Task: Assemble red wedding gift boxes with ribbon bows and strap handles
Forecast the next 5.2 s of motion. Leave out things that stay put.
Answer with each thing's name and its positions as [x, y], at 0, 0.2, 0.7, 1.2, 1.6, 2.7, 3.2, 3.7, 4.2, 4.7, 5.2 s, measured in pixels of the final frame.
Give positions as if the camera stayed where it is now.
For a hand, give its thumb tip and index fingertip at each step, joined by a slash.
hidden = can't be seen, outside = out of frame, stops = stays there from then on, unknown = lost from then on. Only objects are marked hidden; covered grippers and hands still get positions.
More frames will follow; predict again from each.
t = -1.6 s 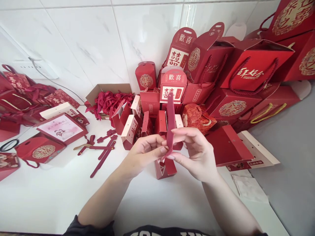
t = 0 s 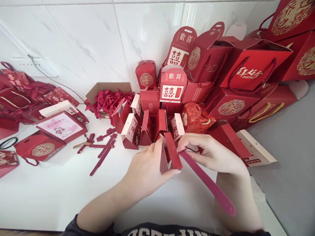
dark red gift box: [170, 155] [167, 159] [166, 168] [168, 164] [166, 162] [160, 171] [159, 171] [165, 166] [160, 166] [164, 167] [162, 172]
maroon strap handle: [207, 180] [202, 195] [203, 205] [215, 188] [219, 176] [175, 184] [176, 179] [158, 172] [148, 155] [163, 151] [159, 155]
left hand: [179, 172]/[166, 142] [177, 173]/[166, 140] [161, 167]/[166, 145] [163, 161]/[168, 143] [162, 158]/[168, 144] [161, 151]/[164, 152] [162, 150]/[162, 152] [161, 155]/[165, 153] [159, 155]/[156, 161] [162, 161]/[160, 164] [159, 165]/[157, 163]
right hand: [185, 153]/[180, 154] [180, 164]/[176, 167] [181, 171]/[178, 176] [188, 159]/[184, 162] [189, 157]/[186, 160] [175, 151]/[173, 153] [177, 149]/[172, 149] [171, 150]/[171, 152] [166, 161]/[154, 164] [171, 143]/[166, 145] [164, 152]/[161, 158]

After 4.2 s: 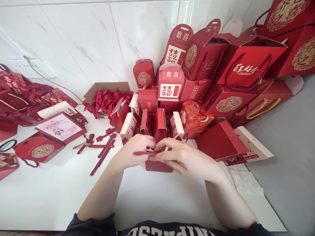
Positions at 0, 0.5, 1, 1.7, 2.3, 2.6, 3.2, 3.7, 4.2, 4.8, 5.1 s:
dark red gift box: [159, 164] [163, 165] [162, 170] [162, 170] [161, 170] [162, 170] [163, 170] [163, 167] [165, 163] stops
maroon strap handle: [147, 153] [162, 149] [158, 153] [158, 153] [158, 154] [158, 156] [158, 153] [157, 149] [162, 148] stops
left hand: [158, 153]/[156, 159] [162, 159]/[159, 162] [158, 163]/[156, 161] [157, 161]/[160, 161] [158, 162]/[159, 160] [160, 161]/[155, 155] [156, 155]/[146, 160] [158, 161]/[155, 158] [161, 152]/[162, 152] [164, 153]/[160, 156] [162, 153]/[157, 157]
right hand: [165, 159]/[153, 162] [170, 141]/[164, 143] [163, 150]/[160, 156] [162, 153]/[161, 156] [167, 157]/[162, 157] [165, 160]/[161, 160] [168, 155]/[166, 155] [169, 153]/[168, 153] [173, 151]/[170, 151] [174, 153]/[175, 155] [171, 151]/[173, 153]

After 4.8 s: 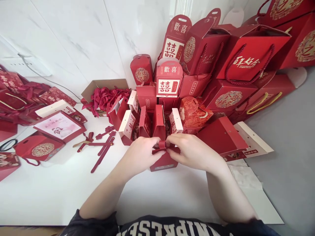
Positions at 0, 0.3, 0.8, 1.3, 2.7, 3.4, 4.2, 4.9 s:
maroon strap handle: [162, 145] [162, 144] [164, 140] [166, 142] [164, 139] [163, 140] [164, 143] [168, 141]
left hand: [162, 150]/[159, 153] [160, 150]/[155, 154] [163, 148]/[163, 149] [162, 148]/[160, 153] [159, 147]/[156, 152] [158, 144]/[154, 153] [160, 152]/[158, 148] [168, 147]/[153, 152]
right hand: [172, 149]/[173, 152] [169, 148]/[171, 150] [166, 141]/[169, 145] [169, 148]/[174, 150] [167, 145]/[172, 147] [164, 146]/[170, 146] [175, 145]/[168, 143] [170, 146]/[167, 142]

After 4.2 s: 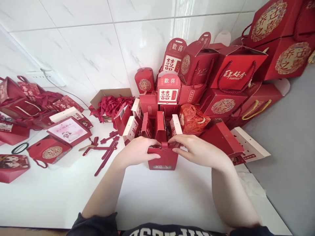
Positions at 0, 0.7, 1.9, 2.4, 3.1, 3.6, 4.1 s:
dark red gift box: [163, 158] [167, 156] [111, 193] [61, 183] [1, 171] stops
maroon strap handle: [164, 145] [168, 143] [70, 216] [3, 193] outside stops
left hand: [161, 154]/[160, 151] [168, 150]/[155, 154] [101, 198]/[98, 189] unknown
right hand: [175, 148]/[169, 146] [170, 148]/[167, 145] [187, 145]/[185, 145] [187, 143]/[186, 142] [189, 141]/[188, 142] [193, 139]/[192, 142] [194, 138]/[192, 140]

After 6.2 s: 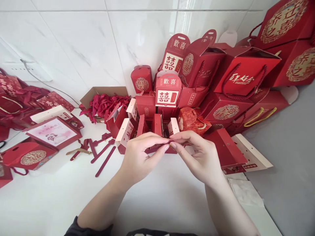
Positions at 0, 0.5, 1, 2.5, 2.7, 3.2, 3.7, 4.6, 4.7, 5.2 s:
maroon strap handle: [168, 141] [167, 139] [173, 140] [168, 161] [163, 165] [174, 151] [173, 153] [167, 144] [169, 139] [174, 124]
left hand: [167, 146]/[171, 143] [163, 141]/[169, 138] [166, 142]/[175, 142] [168, 157]/[170, 169] [170, 158]/[171, 168] [171, 153]/[178, 145] [169, 148]/[174, 147] [160, 143]/[171, 140] [161, 145]/[175, 142] [171, 151]/[168, 143]
right hand: [173, 145]/[171, 140] [172, 146]/[171, 143] [173, 143]/[173, 144] [176, 161]/[173, 158] [177, 159]/[175, 158] [178, 150]/[178, 150] [177, 149]/[175, 150] [172, 148]/[173, 137] [173, 148]/[172, 137] [175, 146]/[182, 131]

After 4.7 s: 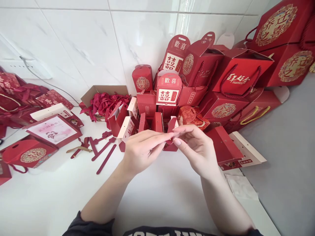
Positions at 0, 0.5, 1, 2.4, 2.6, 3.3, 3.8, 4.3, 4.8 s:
maroon strap handle: [171, 134] [175, 120] [182, 178] [189, 195] [189, 194] [183, 172] [217, 164] [216, 162] [204, 189]
red floral gift box: [143, 122] [143, 122] [143, 122] [143, 122] [143, 122] [143, 122] [145, 132] [138, 132] [151, 164]
left hand: [163, 140]/[176, 137] [173, 145]/[170, 138] [169, 147]/[171, 148] [173, 157]/[174, 157] [173, 153]/[173, 155] [167, 142]/[173, 140] [148, 129]/[144, 120] [126, 125]/[128, 116] [144, 143]/[138, 156]
right hand: [174, 142]/[174, 132] [177, 140]/[183, 126] [177, 150]/[170, 139] [179, 157]/[179, 155] [180, 153]/[178, 152] [178, 142]/[171, 140] [200, 131]/[200, 127] [203, 132]/[198, 128] [181, 159]/[173, 158]

